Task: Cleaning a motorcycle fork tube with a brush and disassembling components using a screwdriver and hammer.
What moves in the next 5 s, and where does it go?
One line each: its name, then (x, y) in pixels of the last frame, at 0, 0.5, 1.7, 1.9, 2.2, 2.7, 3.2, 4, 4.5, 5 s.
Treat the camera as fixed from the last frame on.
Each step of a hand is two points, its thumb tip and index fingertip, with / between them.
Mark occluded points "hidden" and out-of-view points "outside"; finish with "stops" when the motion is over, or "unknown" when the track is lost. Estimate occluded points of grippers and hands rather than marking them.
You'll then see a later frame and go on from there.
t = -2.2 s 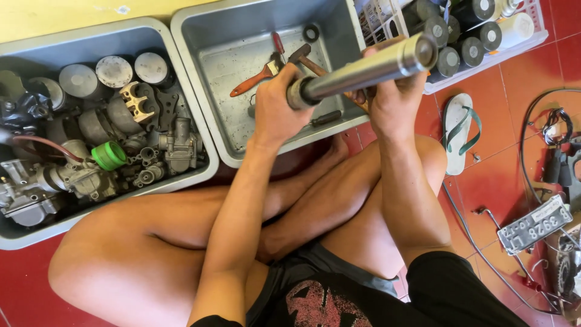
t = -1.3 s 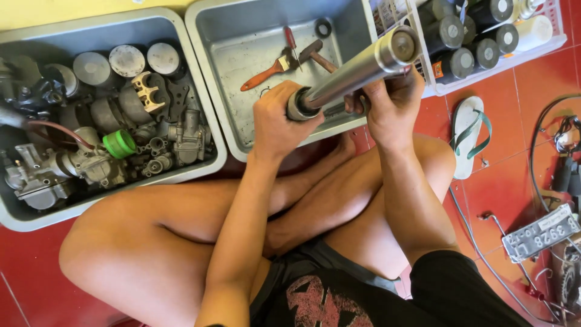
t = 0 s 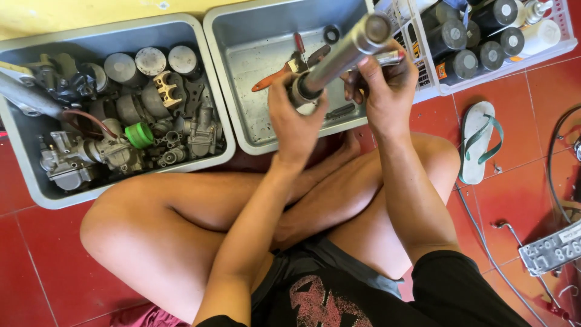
metal motorcycle fork tube: (311, 84) (316, 97) (314, 81) (316, 88) (315, 96) (323, 104) (302, 67) (307, 67) (313, 54) (296, 65)
small clear screwdriver with red cap: (381, 60) (368, 63) (380, 57) (383, 68) (377, 82) (388, 84) (365, 49) (373, 43) (376, 29) (360, 32)
left hand: (331, 99)/(305, 76) (329, 97)/(312, 86) (335, 96)/(303, 73) (330, 95)/(313, 90) (331, 110)/(325, 105) (334, 122)/(315, 102) (315, 90)/(297, 64) (320, 84)/(293, 63) (313, 80)/(299, 50) (308, 86)/(297, 66)
right hand: (363, 57)/(365, 52) (359, 59)/(362, 60) (366, 54)/(372, 50) (367, 63)/(376, 61) (364, 82)/(372, 84) (370, 94)/(375, 85) (353, 44)/(362, 48) (355, 43)/(365, 40) (365, 23)/(371, 26) (341, 39)/(350, 26)

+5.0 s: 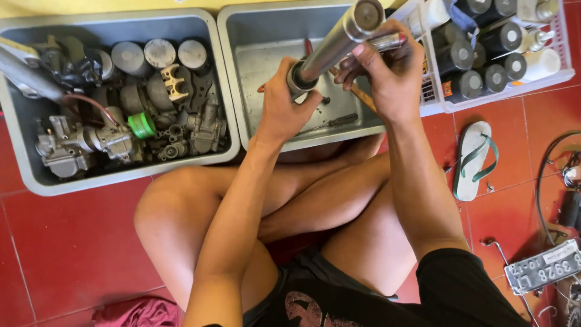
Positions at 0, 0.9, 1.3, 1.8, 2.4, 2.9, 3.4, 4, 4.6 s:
metal motorcycle fork tube: (308, 73) (312, 77) (292, 79) (303, 89) (292, 85) (300, 78) (298, 91) (303, 98) (299, 95)
small clear screwdriver with red cap: (374, 46) (372, 57) hidden hidden hidden (398, 52) (392, 74) (365, 103) (334, 127)
left hand: (317, 94)/(309, 73) (325, 96)/(317, 85) (317, 86)/(308, 79) (324, 94)/(311, 86) (318, 90)/(309, 79) (317, 90)/(299, 77) (309, 98)/(302, 83) (315, 106)/(306, 90) (314, 103)/(303, 92)
right hand: (356, 51)/(365, 40) (369, 49)/(369, 50) (435, 27)/(425, 27) unknown

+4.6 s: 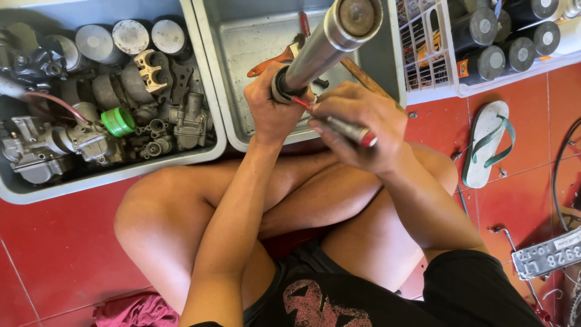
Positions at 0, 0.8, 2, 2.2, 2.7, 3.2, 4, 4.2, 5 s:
metal motorcycle fork tube: (294, 79) (294, 74) (302, 62) (305, 62) (297, 72) (299, 70) (290, 68) (293, 67) (244, 58)
small clear screwdriver with red cap: (331, 121) (319, 133) (321, 127) (320, 128) (315, 138) (318, 137) (313, 134) (332, 124) (324, 97)
left hand: (312, 87)/(299, 75) (312, 80)/(296, 69) (312, 80)/(288, 57) (311, 87)/(302, 50) (324, 85)/(296, 60) (334, 83)/(294, 71) (327, 77)/(297, 51) (317, 75)/(306, 54) (276, 54)/(258, 43)
right hand: (309, 123)/(321, 108) (299, 129)/(303, 119) (301, 112)/(303, 102) (298, 117)/(300, 106) (296, 124)/(297, 116) (299, 120)/(300, 111) (298, 120)/(294, 115) (311, 117)/(314, 108) (340, 73)/(332, 64)

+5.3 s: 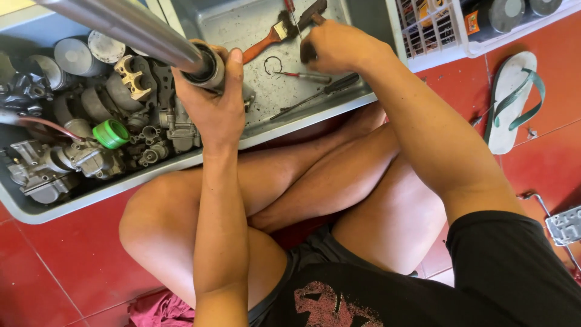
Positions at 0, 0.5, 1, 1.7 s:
metal motorcycle fork tube: (197, 62) (201, 59) (200, 50) (204, 32)
orange-handled paintbrush: (267, 42) (257, 48) (205, 20) hidden
left hand: (238, 57)/(210, 45) (240, 55)/(220, 46) (236, 53)/(218, 43) (240, 46)/(211, 28)
right hand: (316, 64)/(311, 57) (284, 42)/(273, 27) outside (246, 48)/(266, 43)

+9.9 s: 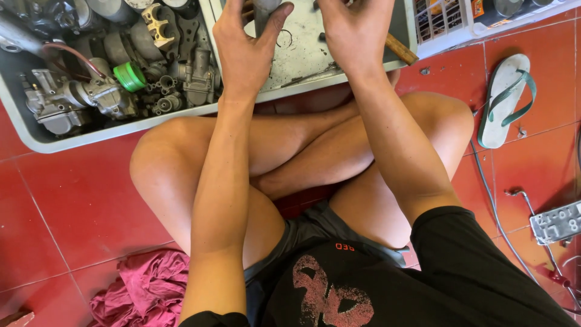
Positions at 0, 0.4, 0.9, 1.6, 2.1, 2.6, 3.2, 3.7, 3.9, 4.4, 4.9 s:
metal motorcycle fork tube: (266, 9) (268, 9) (275, 8) (269, 8) (275, 10) (278, 5) (282, 11) (273, 4) (280, 11) (286, 9) (289, 8)
orange-handled paintbrush: (328, 22) (370, 5) (398, 2) (370, 4) (408, 3) (370, 4) (339, 14) (352, 5) (357, 2) (363, 12) (361, 17)
left hand: (292, 11)/outside (298, 9)/outside (294, 17)/outside outside (301, 11)/(278, 1) outside (302, 27)/outside (292, 31)/outside (293, 35)/outside (300, 40)/outside (309, 35)/outside
right hand: outside outside outside outside outside outside (302, 15)/(312, 0) outside outside outside (322, 4)/outside

